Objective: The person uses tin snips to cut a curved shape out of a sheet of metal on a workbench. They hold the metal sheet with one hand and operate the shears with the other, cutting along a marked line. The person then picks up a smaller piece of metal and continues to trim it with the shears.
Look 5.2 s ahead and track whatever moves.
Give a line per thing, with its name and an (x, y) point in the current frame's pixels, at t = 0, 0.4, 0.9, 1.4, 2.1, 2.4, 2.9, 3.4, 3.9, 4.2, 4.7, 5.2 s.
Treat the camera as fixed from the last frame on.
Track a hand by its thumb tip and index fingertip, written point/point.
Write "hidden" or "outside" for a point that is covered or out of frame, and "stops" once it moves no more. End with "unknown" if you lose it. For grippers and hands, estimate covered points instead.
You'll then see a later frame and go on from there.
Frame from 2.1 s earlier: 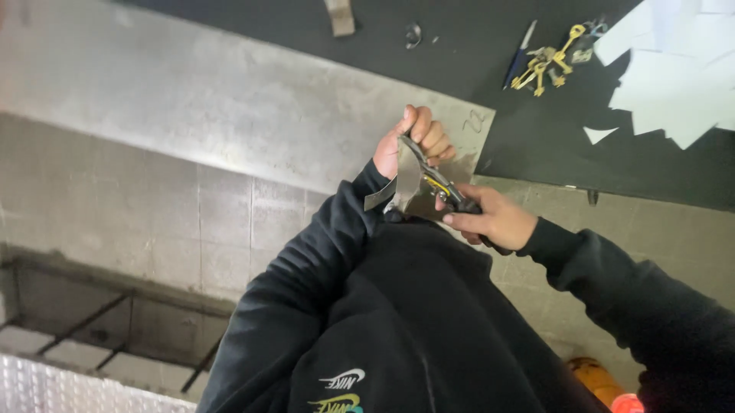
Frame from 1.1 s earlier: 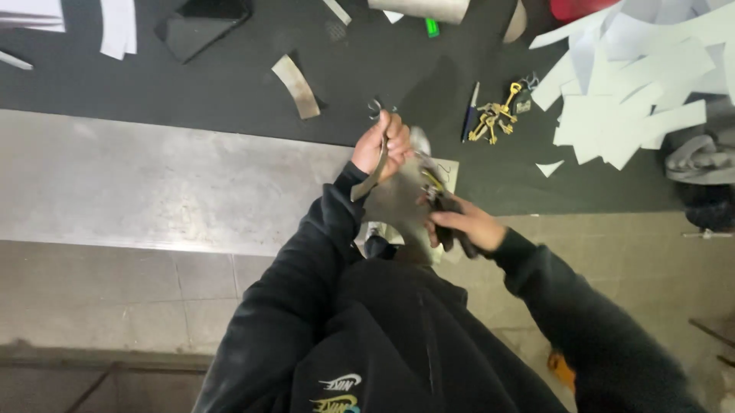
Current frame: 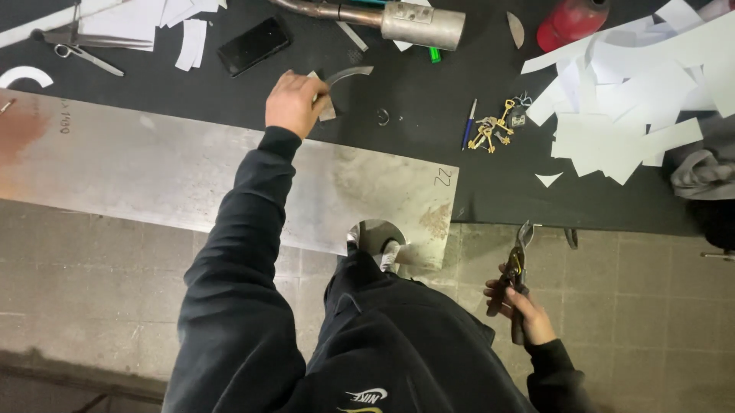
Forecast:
black and yellow tin snips: (516, 273) (504, 297) (500, 257) (534, 305) outside (425, 384) (412, 389) (422, 381) (419, 335) (416, 316) (433, 295) (433, 291)
C-shaped metal strip: (341, 75) (348, 152) stops
left hand: (328, 101)/(322, 95) (330, 221)/(325, 211) (332, 335)/(331, 324) (336, 363)/(322, 358) (337, 364)/(335, 357) (330, 363)/(328, 356) (360, 323)/(358, 316) (453, 289)/(477, 268) (436, 329)/(421, 317) (434, 305)/(437, 288) stops
right hand: (513, 289)/(501, 269) (504, 310)/(494, 288) (493, 284)/(510, 250) (547, 333)/(512, 303) outside outside/(394, 401) outside/(397, 384) (424, 406)/(394, 372) (416, 354)/(393, 334) (415, 332)/(392, 314) (412, 314)/(396, 297) (417, 310)/(402, 293)

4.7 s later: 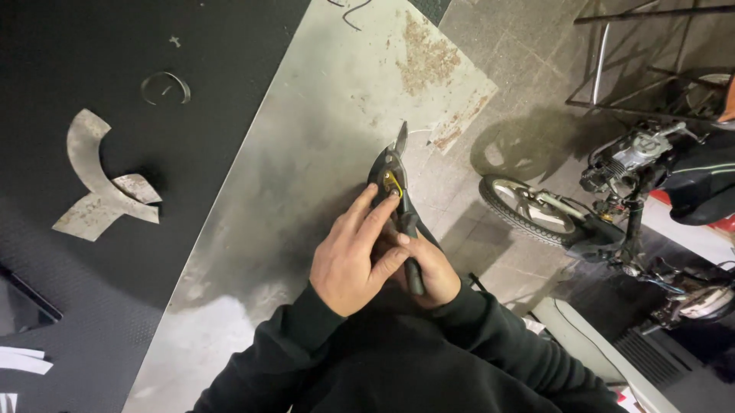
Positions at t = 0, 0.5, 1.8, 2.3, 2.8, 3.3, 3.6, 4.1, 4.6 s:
black and yellow tin snips: (396, 193) (392, 188) (394, 185) (392, 181) stops
left hand: (410, 248)/(391, 195) (406, 244)/(389, 192) (416, 252)/(392, 187) (416, 271)/(370, 186) (411, 272)/(370, 189) (415, 271)/(369, 191) (414, 271)/(369, 194) (415, 273)/(371, 196) (419, 276)/(370, 198)
right hand: (402, 236)/(373, 222) (400, 234)/(373, 211) (394, 230)/(377, 213) (392, 223)/(374, 211) (389, 224)/(375, 216) (391, 224)/(375, 207) (387, 222)/(373, 206) (386, 224)/(372, 211) (387, 221)/(374, 205)

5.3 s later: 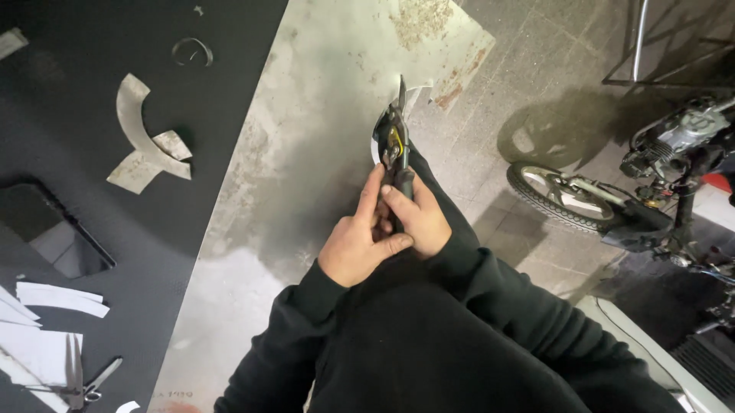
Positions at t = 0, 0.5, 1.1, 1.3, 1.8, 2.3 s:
black and yellow tin snips: (397, 151) (404, 174) (413, 206) (418, 202) (410, 190) (413, 193)
large metal sheet marked 22: (276, 218) (276, 218) (276, 218) (308, 226) (298, 231) (306, 238)
left hand: (411, 243)/(373, 167) (410, 254)/(381, 189) (333, 134)/(288, 91) (351, 101)/(307, 47) (349, 106)/(316, 44) (351, 111)/(321, 52)
right hand: (385, 190)/(383, 188) (396, 199)/(395, 194) (429, 235)/(395, 237) (433, 233)/(402, 228) (419, 225)/(387, 219) (399, 231)/(396, 212)

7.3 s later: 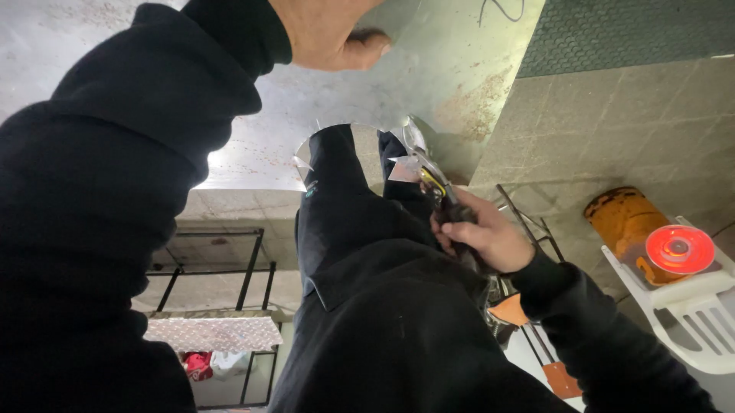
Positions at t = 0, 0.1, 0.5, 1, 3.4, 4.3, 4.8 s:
black and yellow tin snips: (438, 187) (438, 184) (438, 184) (441, 182) (445, 172) stops
right hand: (449, 231)/(432, 206) (457, 227)/(434, 192) (454, 225)/(431, 204) (453, 218)/(440, 200) (443, 208)/(434, 194) stops

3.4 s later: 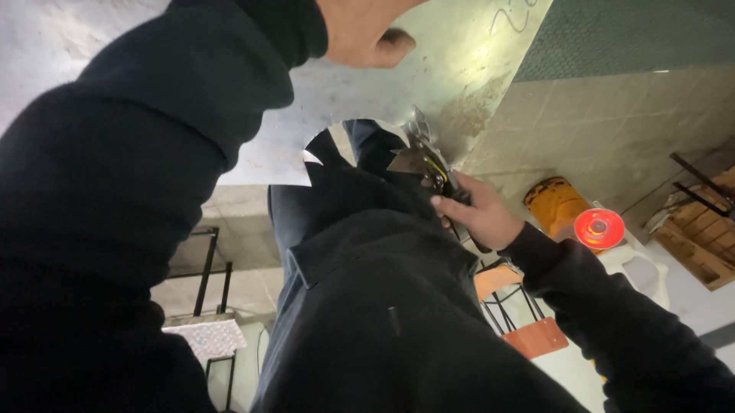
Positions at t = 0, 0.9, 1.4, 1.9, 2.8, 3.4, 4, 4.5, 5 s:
black and yellow tin snips: (436, 170) (440, 172) (438, 172) (443, 168) (444, 163) (451, 161) (442, 168) (437, 181) (439, 175)
large metal sheet marked 22: (310, 92) (310, 92) (310, 92) (310, 92) (310, 92) (310, 92) (310, 92) (246, 146) (257, 155)
right hand: (435, 204)/(425, 191) (436, 206)/(436, 201) (437, 201)/(435, 196) (439, 201)/(447, 202) (446, 199)/(451, 197) (447, 192)/(453, 192) (441, 199)/(437, 189) (438, 207)/(427, 193) (439, 203)/(434, 197)

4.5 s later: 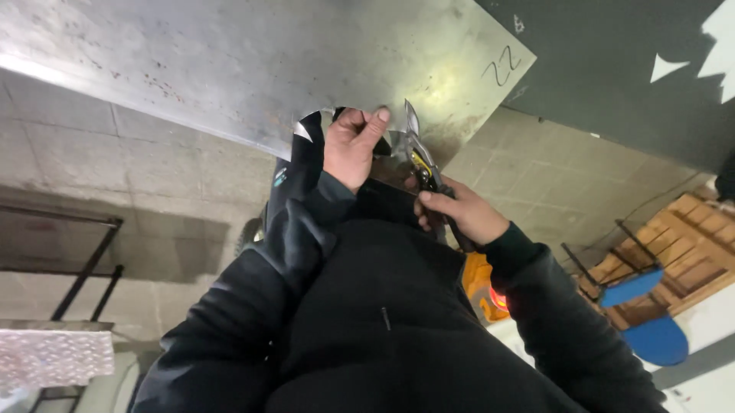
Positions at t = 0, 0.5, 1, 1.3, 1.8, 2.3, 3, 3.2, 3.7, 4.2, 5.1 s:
black and yellow tin snips: (424, 168) (427, 162) (428, 163) (430, 162) (434, 161) (433, 158) (441, 158) (440, 157) (440, 156) (442, 158) (447, 152)
large metal sheet marked 22: (270, 60) (283, 69) (284, 66) (283, 65) (292, 65) (296, 64) (305, 67) (306, 67) (309, 69) stops
left hand: (384, 109)/(380, 125) (384, 112)/(380, 127) (389, 114)/(383, 130) (390, 114)/(383, 129) (393, 119)/(384, 134) (395, 118)/(381, 135) (397, 122)/(382, 140) (397, 122)/(383, 140) (398, 126)/(384, 143) stops
right hand: (424, 190)/(408, 181) (426, 186)/(415, 185) (425, 189)/(420, 189) (427, 190)/(427, 190) (434, 183)/(422, 181) (431, 185)/(430, 185) (443, 176)/(430, 175) (441, 177)/(431, 177) (439, 182)/(435, 184) (439, 183)/(442, 183) (445, 176)/(444, 178)

